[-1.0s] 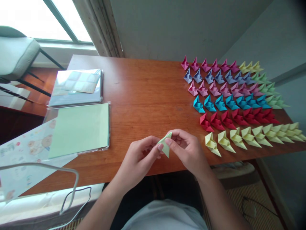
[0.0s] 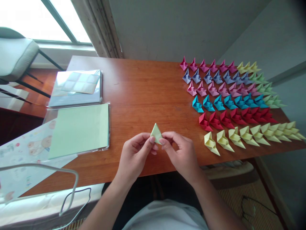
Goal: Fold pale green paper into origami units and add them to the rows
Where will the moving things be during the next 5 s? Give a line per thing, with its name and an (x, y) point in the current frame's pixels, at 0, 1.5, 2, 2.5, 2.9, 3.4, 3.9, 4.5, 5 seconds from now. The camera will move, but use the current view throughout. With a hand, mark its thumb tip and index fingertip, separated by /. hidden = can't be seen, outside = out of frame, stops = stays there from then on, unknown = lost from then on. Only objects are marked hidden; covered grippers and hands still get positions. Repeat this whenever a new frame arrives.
pale green folded origami paper: (156, 134) (164, 143) (163, 142) (160, 138) (160, 137) (161, 137) (163, 145) (162, 141) (167, 143)
left hand: (159, 138)/(159, 142) (164, 145)/(164, 153) (163, 143)/(163, 151) (161, 140)/(162, 146) (162, 141)/(162, 146) (161, 143)/(161, 146) (161, 144)/(161, 151) (158, 143)/(163, 143) (159, 145)/(163, 133)
right hand: (160, 140)/(159, 141) (165, 132)/(165, 137) (162, 131)/(163, 138) (161, 137)/(161, 142) (162, 141)/(161, 143) (163, 143)/(163, 146) (165, 138)/(162, 140) (167, 141)/(161, 139) (167, 144)/(163, 143)

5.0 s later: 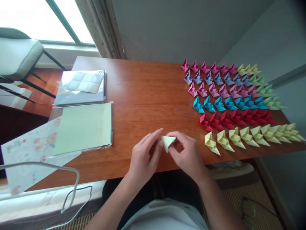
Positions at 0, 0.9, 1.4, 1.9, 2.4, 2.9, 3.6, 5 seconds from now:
pale green folded origami paper: (168, 142) (161, 142) (161, 143) (164, 141) (167, 148) (166, 150) (161, 142) (160, 142)
left hand: (161, 144)/(164, 132) (157, 144)/(161, 137) (164, 148)/(161, 134) (166, 147)/(165, 151) (167, 151)/(167, 154) (168, 152)/(166, 155) (170, 149)/(165, 152) (163, 143)/(163, 144)
right hand: (168, 143)/(165, 142) (169, 144)/(161, 136) (170, 147)/(164, 136) (168, 142)/(168, 139) (166, 143)/(164, 149) (164, 145)/(162, 148) (165, 144)/(163, 147) (163, 141)/(161, 137)

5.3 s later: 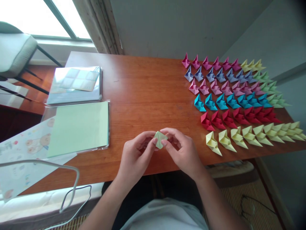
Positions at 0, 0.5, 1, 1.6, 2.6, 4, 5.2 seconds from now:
pale green folded origami paper: (160, 139) (163, 134) (163, 134) (162, 135) (163, 135) (163, 137) (168, 144)
left hand: (159, 141)/(160, 139) (155, 143)/(162, 138) (158, 143)/(162, 140) (158, 138)/(161, 139) (158, 134)/(158, 137) (157, 137)/(159, 137) (170, 144)/(168, 148)
right hand: (162, 141)/(160, 134) (167, 135)/(164, 133) (165, 143)/(163, 137) (166, 139)/(163, 138) (166, 133)/(167, 138) (165, 138)/(165, 139) (168, 137)/(169, 142)

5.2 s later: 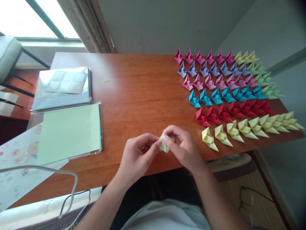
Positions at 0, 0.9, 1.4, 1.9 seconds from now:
pale green folded origami paper: (163, 144) (159, 135) (159, 140) (156, 144)
left hand: (164, 144)/(163, 148) (159, 138)/(156, 142) (164, 144)/(159, 145) (160, 143)/(152, 151)
right hand: (163, 137)/(164, 142) (157, 141)/(157, 141) (161, 138)/(159, 138) (158, 143)/(156, 143)

